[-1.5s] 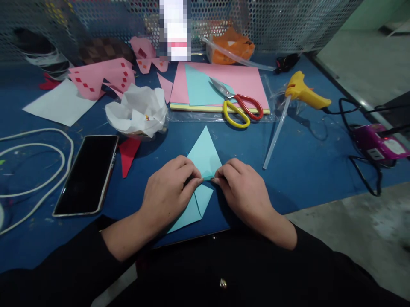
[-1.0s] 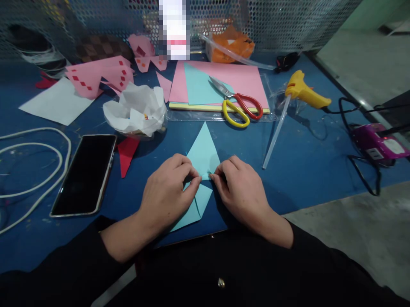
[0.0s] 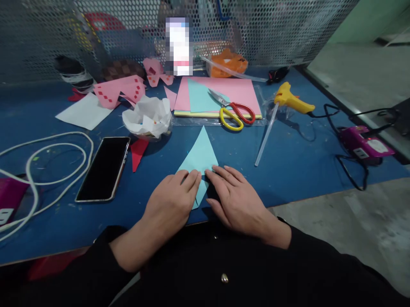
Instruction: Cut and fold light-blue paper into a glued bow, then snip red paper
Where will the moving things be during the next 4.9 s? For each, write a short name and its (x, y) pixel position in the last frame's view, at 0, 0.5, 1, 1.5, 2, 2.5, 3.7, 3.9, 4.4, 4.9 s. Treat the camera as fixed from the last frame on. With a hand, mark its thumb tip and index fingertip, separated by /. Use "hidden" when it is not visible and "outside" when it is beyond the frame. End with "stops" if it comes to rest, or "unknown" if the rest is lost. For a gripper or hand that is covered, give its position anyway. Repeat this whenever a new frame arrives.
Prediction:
light-blue folded paper: (196, 167) (194, 175) (187, 176) (197, 171) (195, 170) (185, 172) stops
left hand: (190, 189)/(201, 175) (189, 190)/(191, 177) (201, 201)/(202, 193) (177, 189)/(185, 182) (187, 195)/(190, 189) (189, 194)/(189, 195) (181, 186)/(181, 196) (181, 186)/(181, 196) (172, 187)/(177, 190) (183, 192)/(182, 195)
right hand: (207, 199)/(205, 174) (214, 194)/(208, 173) (212, 173)/(209, 177) (215, 184)/(211, 186) (209, 192)/(208, 186) (201, 180)/(193, 179) (198, 176)/(192, 172) stops

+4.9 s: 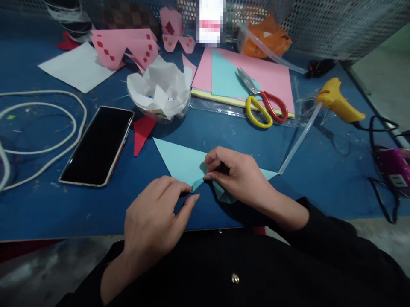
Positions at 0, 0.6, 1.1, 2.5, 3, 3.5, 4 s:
left hand: (193, 191)/(190, 193) (188, 187)/(189, 192) (190, 192)/(197, 183) (206, 211)/(203, 187) (202, 214)/(206, 192) (202, 222)/(201, 195) (206, 220)/(201, 190)

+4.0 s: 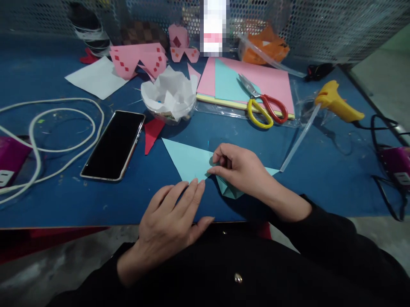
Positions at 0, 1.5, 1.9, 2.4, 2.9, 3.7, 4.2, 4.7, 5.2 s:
light-blue folded paper: (206, 163) (225, 168) stops
yellow hot glue gun: (334, 101) (338, 94) (340, 93) outside (288, 200) (279, 199) (274, 202) (271, 202) (270, 202)
left hand: (211, 213)/(206, 184) (223, 188)/(216, 186) (222, 188)/(218, 184) (220, 188)/(219, 185) (217, 188)/(218, 187) (209, 183)/(217, 181) (212, 175)/(221, 183) stops
right hand: (211, 169)/(217, 166) (327, 107)/(337, 97) (331, 103)/(343, 93) (350, 153)/(333, 151) (273, 212)/(259, 209) (265, 210)/(263, 219) (257, 214)/(265, 220) stops

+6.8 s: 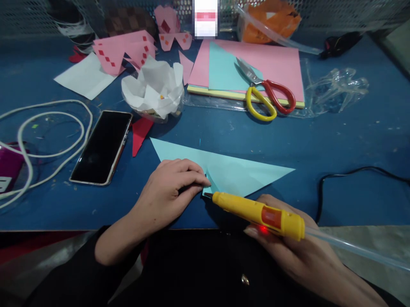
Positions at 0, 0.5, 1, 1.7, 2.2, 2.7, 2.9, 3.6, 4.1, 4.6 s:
yellow hot glue gun: (262, 215) (263, 217) (284, 217) (379, 70) (356, 72) (355, 64) (357, 68) (364, 73) stops
left hand: (202, 182)/(211, 187) (202, 182)/(211, 187) (203, 182)/(211, 186) (201, 180)/(209, 185) (200, 180)/(208, 186) (200, 180)/(209, 186) (200, 180)/(209, 186) (206, 178)/(212, 183) (212, 177)/(209, 179) (211, 191)/(219, 189)
right hand: (248, 224)/(260, 234) (248, 224)/(263, 235) (262, 226)/(266, 233) (394, 68)/(373, 79) (351, 90)/(356, 78) (352, 78)/(354, 73) (370, 68)/(383, 63) (234, 208)/(221, 197) (250, 215)/(229, 201) (238, 200)/(233, 190)

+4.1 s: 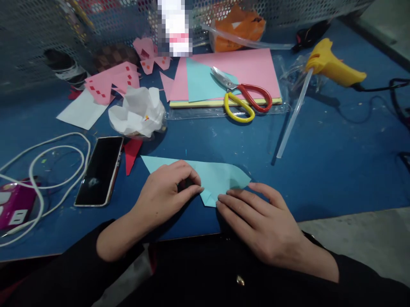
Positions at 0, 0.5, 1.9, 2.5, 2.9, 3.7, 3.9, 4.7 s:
light-blue folded paper: (208, 177) (206, 177) (203, 176) (197, 175) (191, 175) (199, 175) stops
left hand: (200, 185)/(198, 188) (200, 199)/(207, 196) (220, 230)/(212, 196) (219, 230)/(212, 197) (222, 234)/(212, 197) (217, 227)/(213, 200) (221, 229)/(213, 199) (220, 231)/(207, 191)
right hand: (235, 218)/(217, 206) (226, 205)/(221, 195) (231, 205)/(222, 196) (245, 207)/(232, 202) (251, 207)/(239, 202) (219, 228)/(214, 203) (219, 227)/(214, 201) (221, 223)/(216, 201)

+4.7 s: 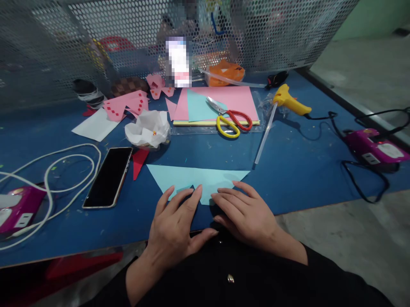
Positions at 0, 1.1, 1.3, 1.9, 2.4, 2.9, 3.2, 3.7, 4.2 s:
light-blue folded paper: (199, 178) (195, 180) (196, 179) (197, 181) (203, 188) (200, 181) (203, 187) (202, 186) (207, 172)
yellow hot glue gun: (288, 100) (288, 100) (286, 97) (287, 91) (302, 83) (258, 119) (260, 121) (245, 136) (243, 139)
left hand: (215, 225)/(204, 187) (182, 203)/(171, 184) (179, 199)/(171, 188) (176, 198)/(178, 194) (176, 195)/(181, 194) (184, 159)/(196, 160) (196, 196)/(189, 177) (188, 218)/(196, 206) (208, 190)/(212, 184)
right hand: (216, 215)/(211, 199) (268, 158)/(270, 136) (287, 112)/(298, 94) (282, 100)/(289, 91) (285, 101)/(282, 97) (249, 132)/(244, 128) (251, 134)/(247, 131) (239, 148)/(233, 146) (237, 150)/(231, 150)

